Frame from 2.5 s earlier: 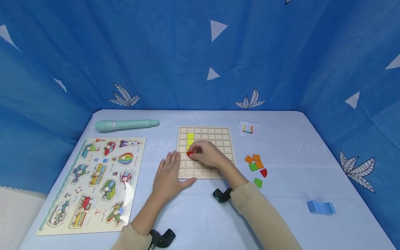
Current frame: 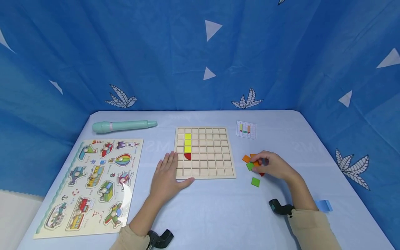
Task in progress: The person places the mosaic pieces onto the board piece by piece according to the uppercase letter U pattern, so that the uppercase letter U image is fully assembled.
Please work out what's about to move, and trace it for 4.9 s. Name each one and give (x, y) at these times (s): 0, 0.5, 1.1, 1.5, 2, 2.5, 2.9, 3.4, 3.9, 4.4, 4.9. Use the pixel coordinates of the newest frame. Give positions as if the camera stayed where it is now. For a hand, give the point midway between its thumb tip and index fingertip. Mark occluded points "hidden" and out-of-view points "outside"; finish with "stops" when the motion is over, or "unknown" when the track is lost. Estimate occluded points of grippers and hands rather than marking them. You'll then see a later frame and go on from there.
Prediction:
green square mosaic piece: (250, 166) (250, 166) (250, 167) (251, 161) (237, 151) (216, 148) (205, 148) (200, 148) (196, 151) (196, 154) (196, 154)
right hand: (252, 168) (251, 169) (252, 169) (249, 164) (236, 152) (215, 148) (203, 148) (197, 148) (195, 152) (194, 155) (193, 156)

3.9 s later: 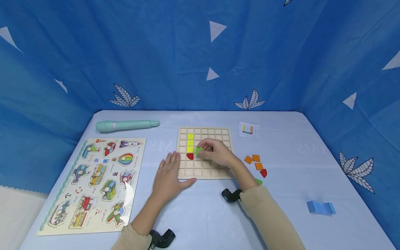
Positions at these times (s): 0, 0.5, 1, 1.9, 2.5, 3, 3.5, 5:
right hand: (197, 152) (196, 155) (196, 156) (196, 157) (210, 157) (238, 164) (254, 178) (256, 182)

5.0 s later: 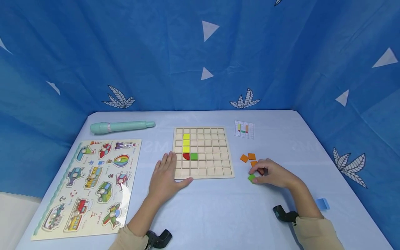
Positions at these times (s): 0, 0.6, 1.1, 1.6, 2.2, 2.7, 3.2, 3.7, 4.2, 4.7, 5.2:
green square mosaic piece: (252, 178) (253, 178) (250, 171) (238, 159) (221, 151) (208, 149) (204, 149) (203, 150) (202, 153) stops
right hand: (252, 181) (253, 181) (249, 174) (237, 159) (218, 151) (206, 149) (201, 150) (201, 151) (200, 154) stops

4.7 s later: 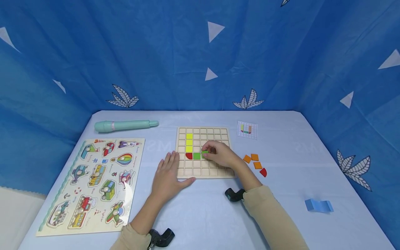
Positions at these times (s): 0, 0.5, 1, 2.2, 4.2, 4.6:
right hand: (202, 155) (201, 155) (201, 157) (236, 159) (263, 173) (263, 173)

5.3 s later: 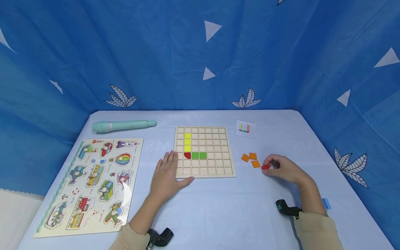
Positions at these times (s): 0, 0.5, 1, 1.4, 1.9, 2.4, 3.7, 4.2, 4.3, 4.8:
red quarter-circle mosaic piece: (266, 167) (262, 160) (240, 153) (223, 152) (214, 152) (212, 151) (211, 154) stops
right hand: (264, 170) (259, 164) (237, 157) (221, 155) (211, 155) (208, 154) (207, 157) (208, 158) (208, 158) (212, 154)

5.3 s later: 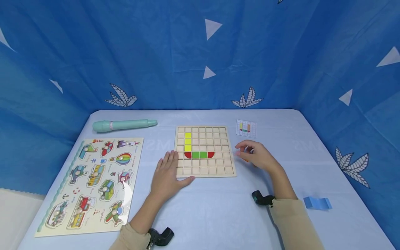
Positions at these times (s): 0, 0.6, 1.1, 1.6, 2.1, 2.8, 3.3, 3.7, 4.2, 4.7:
orange square mosaic piece: (246, 157) (246, 157) (245, 157) (246, 157) (246, 156) (244, 152) (232, 147) (221, 145) (213, 143) (211, 145)
right hand: (236, 152) (247, 155) (247, 157) (246, 159) (246, 158) (242, 153) (230, 147) (220, 145) (211, 143) (210, 145)

